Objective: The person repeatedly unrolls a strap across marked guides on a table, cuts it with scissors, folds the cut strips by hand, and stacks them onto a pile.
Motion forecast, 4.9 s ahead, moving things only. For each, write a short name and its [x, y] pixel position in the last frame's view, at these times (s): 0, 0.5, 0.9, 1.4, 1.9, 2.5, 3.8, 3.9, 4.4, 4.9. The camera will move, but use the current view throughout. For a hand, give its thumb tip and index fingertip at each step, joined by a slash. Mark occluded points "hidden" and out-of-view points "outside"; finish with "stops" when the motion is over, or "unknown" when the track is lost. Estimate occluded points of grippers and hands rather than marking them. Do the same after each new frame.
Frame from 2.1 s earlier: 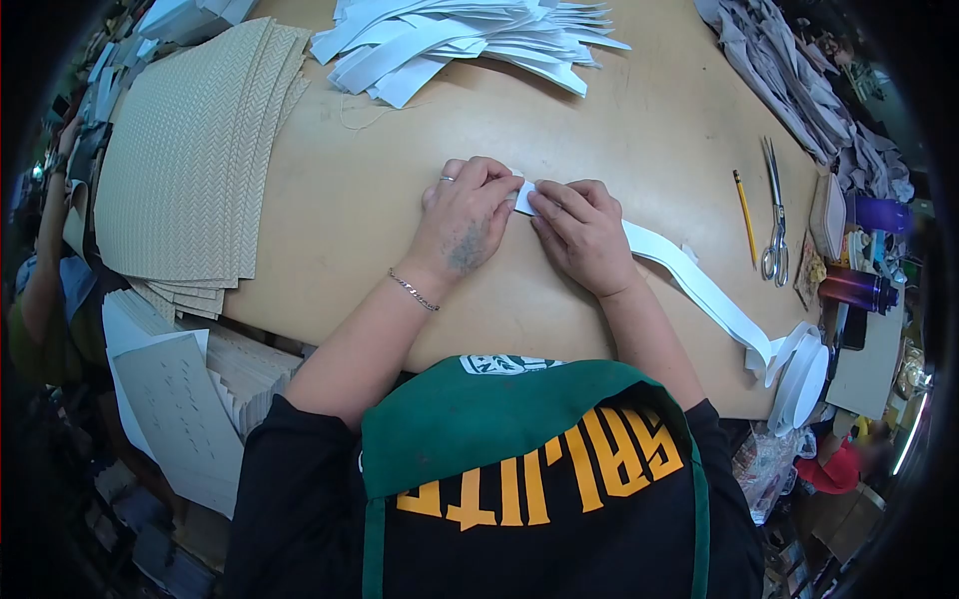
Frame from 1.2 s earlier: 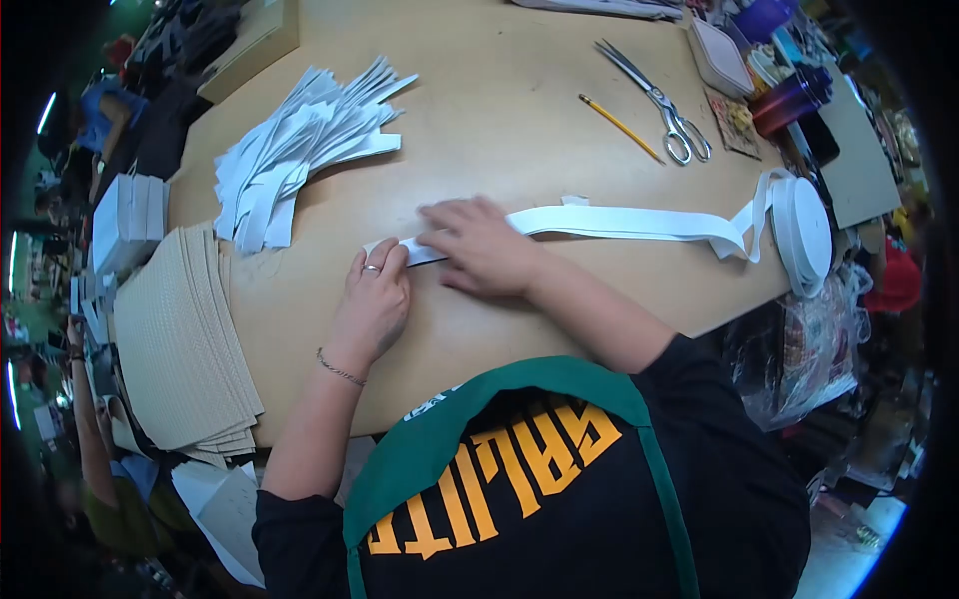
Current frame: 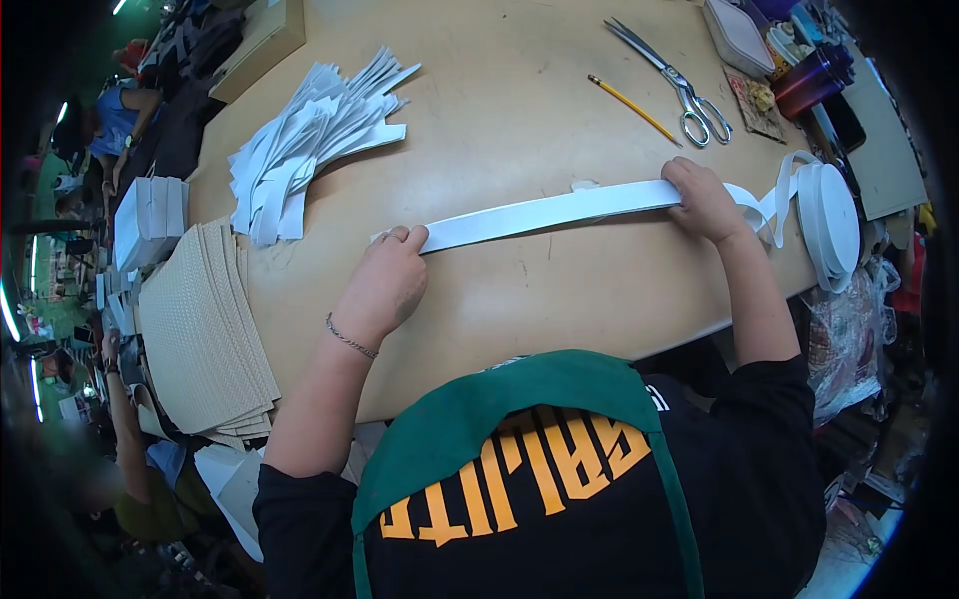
silver scissors: [679, 85] [679, 85] [679, 85] [679, 85] [679, 85] [679, 85] [629, 351] [624, 347] [609, 327] [604, 304]
left hand: [409, 275]/[405, 281] [406, 275]/[403, 279] [408, 270]/[404, 274] [414, 270]/[433, 236] [422, 277]/[438, 226] [423, 287]/[456, 229] stops
right hand: [675, 201]/[670, 181] [523, 264]/[505, 246] [494, 246]/[474, 225] [487, 248]/[468, 226] [478, 290]/[486, 227] [602, 193]/[616, 154] [636, 408]/[642, 418] [629, 395]/[633, 414] [610, 366]/[616, 395] [603, 348]/[605, 379]

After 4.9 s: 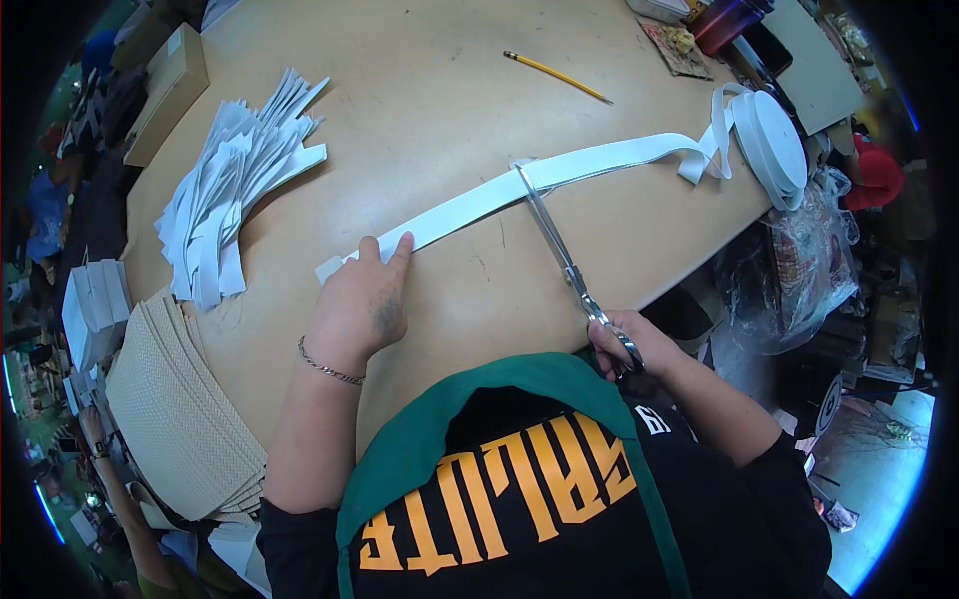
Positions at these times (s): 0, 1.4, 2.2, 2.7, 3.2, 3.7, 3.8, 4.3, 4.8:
silver scissors: [575, 279] [570, 277] [568, 268] [568, 269] [682, 117] [632, 49] [640, 55] stops
long white strap: [542, 174] [539, 175] [542, 172] [545, 171] [618, 156] stops
right hand: [584, 323]/[592, 352] [564, 322]/[585, 351] [571, 307]/[594, 341] [561, 313]/[586, 340] [704, 193]/[685, 200] [651, 81]/[660, 62] [576, 170]/[572, 140] [518, 252]/[523, 201] [493, 210]/[469, 169]

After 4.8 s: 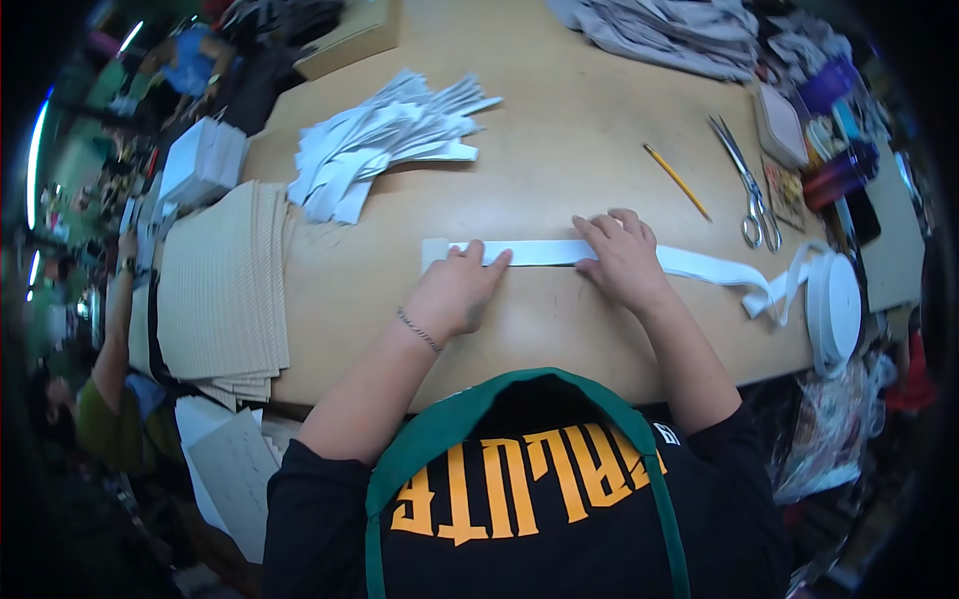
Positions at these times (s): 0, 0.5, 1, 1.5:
short white strap strip: [527, 253] [513, 257] [501, 298] [380, 120]
left hand: [463, 303]/[501, 254] [472, 302]/[498, 256] [450, 299]/[451, 292] [480, 195]/[490, 181]
right hand: [585, 265]/[581, 224] [580, 267]/[583, 246] [525, 334]/[522, 297] [646, 281]/[646, 258]

